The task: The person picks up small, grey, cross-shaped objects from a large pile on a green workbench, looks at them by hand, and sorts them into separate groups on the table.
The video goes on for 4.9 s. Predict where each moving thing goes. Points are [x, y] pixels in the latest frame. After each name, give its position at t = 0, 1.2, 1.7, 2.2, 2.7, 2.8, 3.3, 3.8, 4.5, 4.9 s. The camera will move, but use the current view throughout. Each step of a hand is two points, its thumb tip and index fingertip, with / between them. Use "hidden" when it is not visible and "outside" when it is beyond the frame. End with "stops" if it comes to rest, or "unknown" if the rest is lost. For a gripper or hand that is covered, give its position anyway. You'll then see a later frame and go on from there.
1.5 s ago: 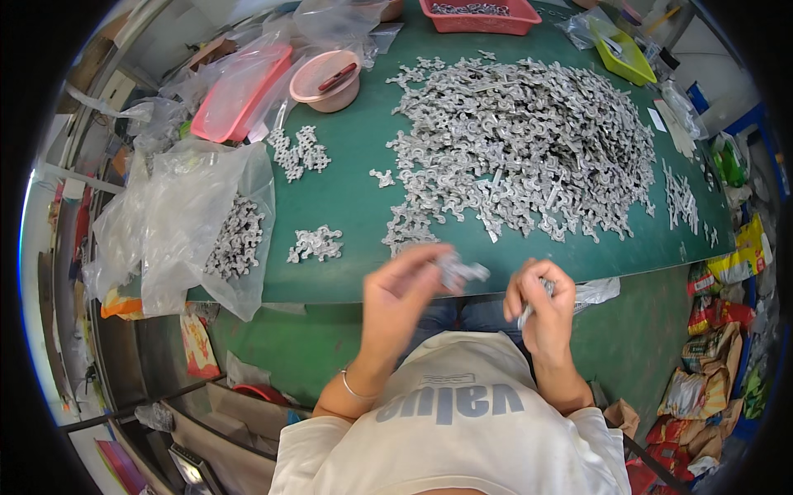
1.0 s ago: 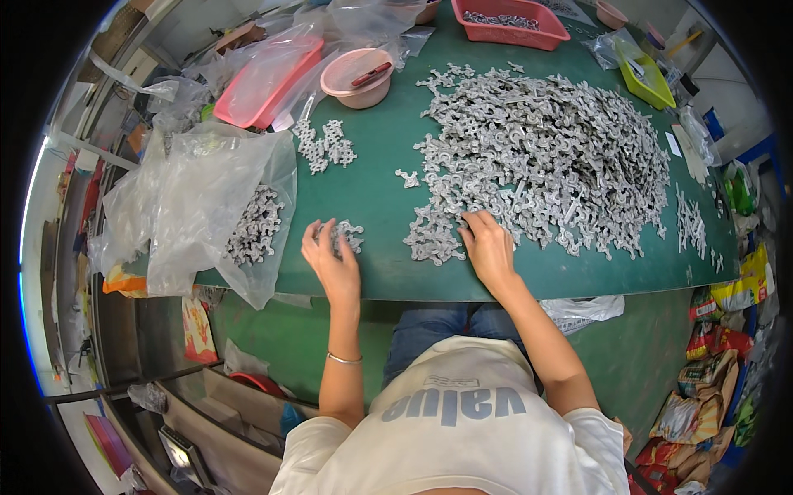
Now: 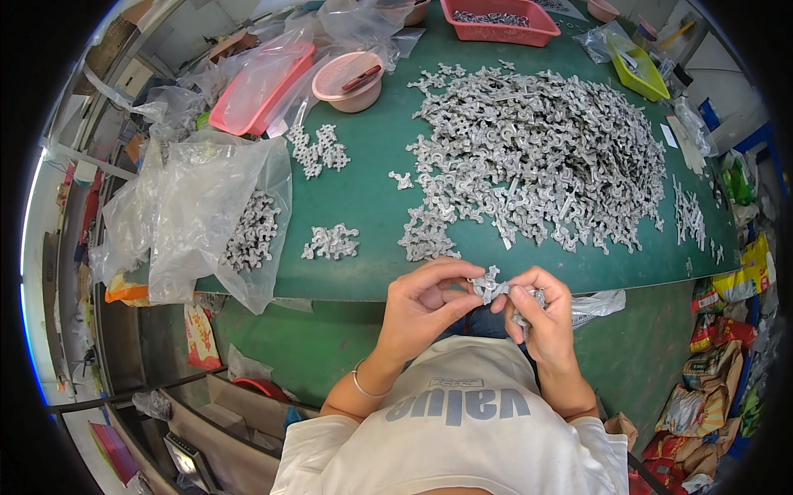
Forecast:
bunch of grey cross-shaped pieces: [530, 303] [553, 330] [558, 337] [564, 339] [565, 343] [568, 344] [572, 345] [601, 329] [607, 351] [588, 361]
grey cross-shaped piece: [489, 286] [517, 306] [524, 309] [525, 311] [526, 314] [527, 315] [529, 317] [556, 337] [564, 340] [551, 336]
left hand: [474, 300]/[477, 269] [497, 318]/[521, 283] [505, 315]/[529, 280] [504, 316]/[525, 286] [505, 320]/[526, 291] [504, 322]/[521, 293] [507, 325]/[526, 294] [539, 353]/[555, 318] [543, 344]/[560, 313] [540, 321]/[549, 306]
right hand: [514, 289]/[506, 290] [522, 331]/[531, 321] [528, 338]/[540, 329] [536, 343]/[546, 333] [533, 348]/[546, 334] [529, 352]/[546, 336] [545, 344]/[551, 340] [590, 316]/[580, 329] [594, 344]/[586, 342] [557, 359]/[569, 353]

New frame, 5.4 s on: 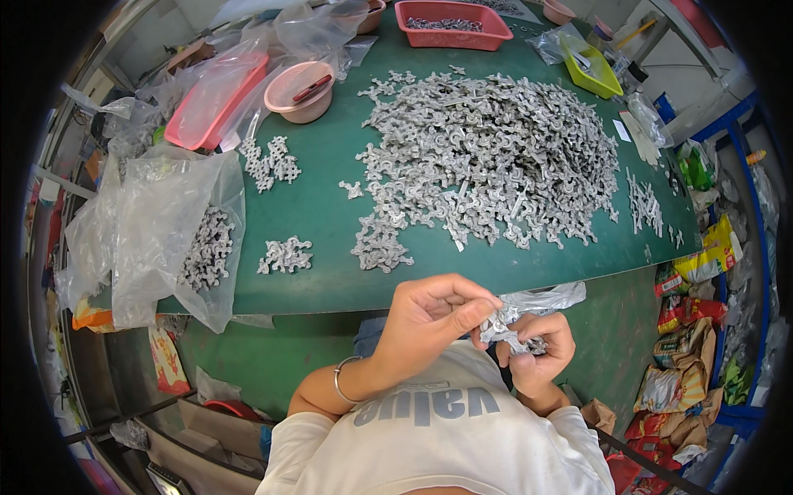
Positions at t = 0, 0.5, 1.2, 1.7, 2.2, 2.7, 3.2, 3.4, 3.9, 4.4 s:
bunch of grey cross-shaped pieces: [534, 345] [530, 344] [544, 340] [542, 344] [537, 336] [499, 313] [469, 295] [459, 289] [480, 300] [485, 314]
grey cross-shaped piece: [499, 328] [496, 323] [506, 320] [499, 315] [496, 309] [272, 258] hidden hidden hidden hidden
grey cross-shaped piece: hidden hidden hidden hidden hidden hidden [426, 252] [429, 268] [440, 291] [449, 311]
left hand: [485, 305]/[495, 302] [479, 306]/[485, 306] [477, 317]/[484, 303] [474, 320]/[480, 298] [467, 312]/[474, 290] [272, 265]/[271, 253] [380, 271]/[376, 252] [408, 283]/[409, 265] [414, 307]/[415, 285] [425, 333]/[421, 311]
right hand: [509, 357]/[517, 335] [517, 351]/[508, 332] [519, 325]/[517, 313] [511, 336]/[518, 311] [507, 325]/[513, 301] [416, 256]/[416, 248] [441, 247]/[437, 252] [450, 258]/[446, 273] [464, 285]/[460, 293] [472, 300]/[464, 304]

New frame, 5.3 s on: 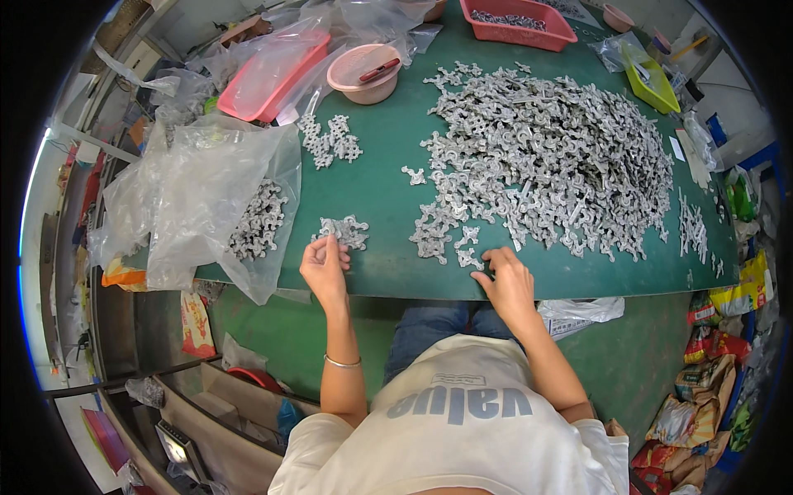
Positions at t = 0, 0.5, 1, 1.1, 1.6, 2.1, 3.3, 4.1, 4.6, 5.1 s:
bunch of grey cross-shaped pieces: [533, 293] [528, 283] [548, 311] [549, 313] [546, 320] [558, 336] [561, 333] [568, 336] [566, 333] [549, 301]
grey cross-shaped piece: [468, 259] [481, 267] [499, 296] [500, 297] [501, 302] [518, 317] [527, 314] [526, 314] [523, 308] hidden
left hand: [330, 237]/[331, 236] [466, 281]/[466, 247] [477, 296]/[479, 291] [477, 295]/[478, 294] [477, 289]/[482, 299] [497, 292]/[497, 309] [503, 291]/[505, 308] [499, 312]/[506, 294] [497, 306]/[503, 288] [499, 295]/[501, 276]
right hand: [481, 273]/[489, 261] [503, 275]/[503, 269] [517, 301]/[516, 294] [522, 301]/[517, 301] [531, 302]/[525, 315] [541, 328]/[535, 332] [555, 327]/[540, 326] [539, 329]/[548, 313] [533, 329]/[545, 308] [567, 282]/[556, 273]

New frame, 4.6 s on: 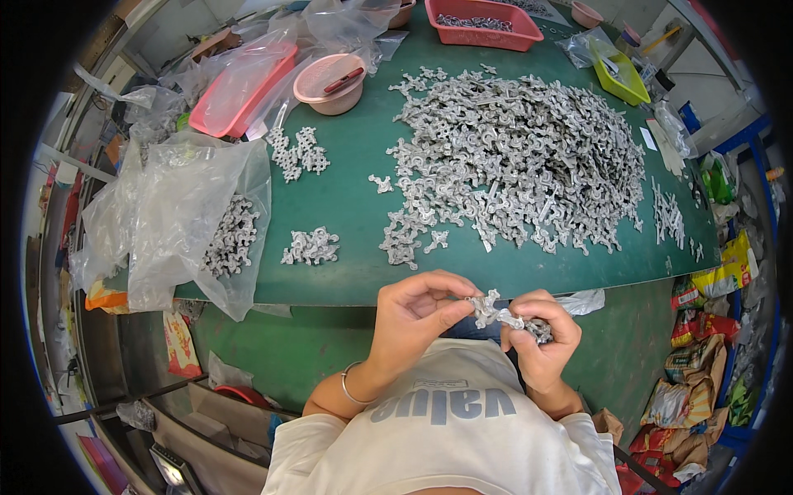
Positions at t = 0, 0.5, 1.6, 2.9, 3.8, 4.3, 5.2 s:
bunch of grey cross-shaped pieces: [538, 330] [519, 300] [514, 308] hidden [497, 275] [512, 294] [480, 264]
grey cross-shaped piece: [436, 240] [436, 240] [480, 273] hidden hidden hidden hidden
grey cross-shaped piece: hidden hidden hidden hidden [454, 265] [471, 289] [333, 225]
left hand: [464, 308]/[469, 291] [468, 297]/[468, 279] [472, 277]/[473, 265] [320, 237]/[315, 229] [434, 275]/[438, 254] [440, 292]/[444, 292] [333, 234]/[331, 237]
right hand: [505, 329]/[515, 307] [536, 280]/[524, 271] [479, 303]/[497, 276] [434, 238]/[432, 220] [475, 265]/[468, 256] [491, 283]/[485, 287] [459, 262]/[458, 247]

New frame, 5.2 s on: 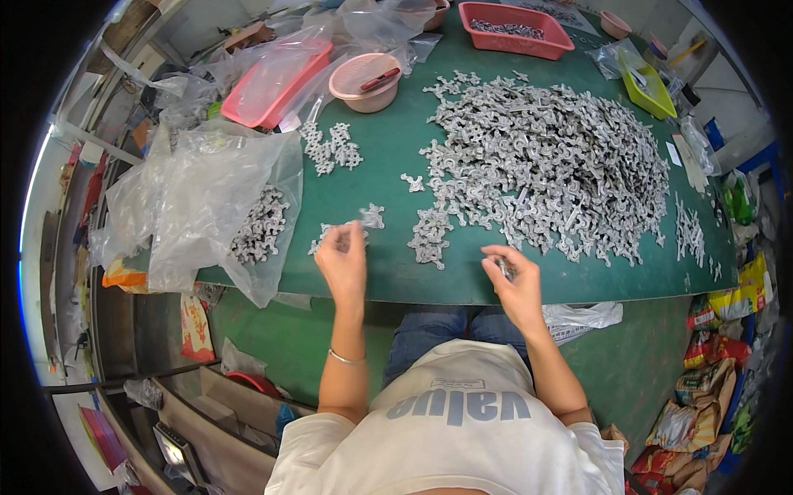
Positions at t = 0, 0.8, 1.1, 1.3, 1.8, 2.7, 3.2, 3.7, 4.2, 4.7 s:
bunch of grey cross-shaped pieces: [506, 267] [489, 261] [497, 291] [504, 295] [511, 304] [502, 284] [497, 275] [521, 294] [517, 298] hidden
grey cross-shaped piece: hidden [462, 248] [469, 266] [475, 272] [480, 282] [331, 237] hidden hidden hidden hidden
grey cross-shaped piece: hidden hidden hidden hidden hidden [428, 254] [455, 265] [477, 285] [473, 287] [323, 246]
left hand: [363, 229]/[360, 232] [408, 246]/[405, 225] [463, 285]/[460, 256] [462, 290]/[462, 267] [463, 300]/[465, 279] [338, 238]/[332, 229] [438, 272]/[439, 251] [452, 286]/[456, 276] [448, 275]/[454, 280] [325, 239]/[320, 235]
right hand: [486, 264]/[485, 250] [473, 245]/[467, 250] [486, 266]/[480, 271] [489, 277]/[486, 275] [498, 284]/[490, 269] [445, 270]/[452, 262] [476, 270]/[474, 264] [496, 286]/[493, 280] [501, 282]/[493, 285] [442, 245]/[443, 232]

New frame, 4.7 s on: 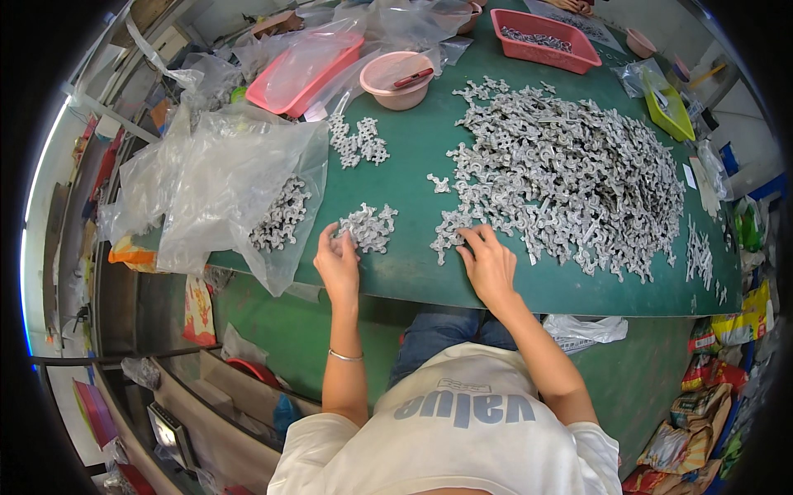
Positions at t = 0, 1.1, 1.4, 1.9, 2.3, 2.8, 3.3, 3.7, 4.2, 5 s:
bunch of grey cross-shaped pieces: hidden [531, 296] [537, 300] [547, 309] [567, 319] [587, 334] [587, 338] [586, 339] [583, 339] [578, 343]
grey cross-shaped piece: hidden [488, 279] [492, 286] [501, 293] [526, 295] [557, 302] [557, 305] [554, 305] [551, 304] [534, 313]
left hand: [347, 232]/[342, 227] [476, 288]/[480, 264] [478, 294]/[483, 269] [484, 303]/[492, 276] [507, 302]/[518, 272] [533, 317]/[546, 271] stops
right hand: [464, 248]/[466, 235] [515, 286]/[511, 277] [516, 293]/[515, 282] [523, 304]/[522, 293] [543, 312]/[547, 300] [560, 326]/[573, 317] [560, 332]/[572, 324] [558, 333]/[570, 326] [555, 335]/[568, 326] [548, 329]/[551, 329]

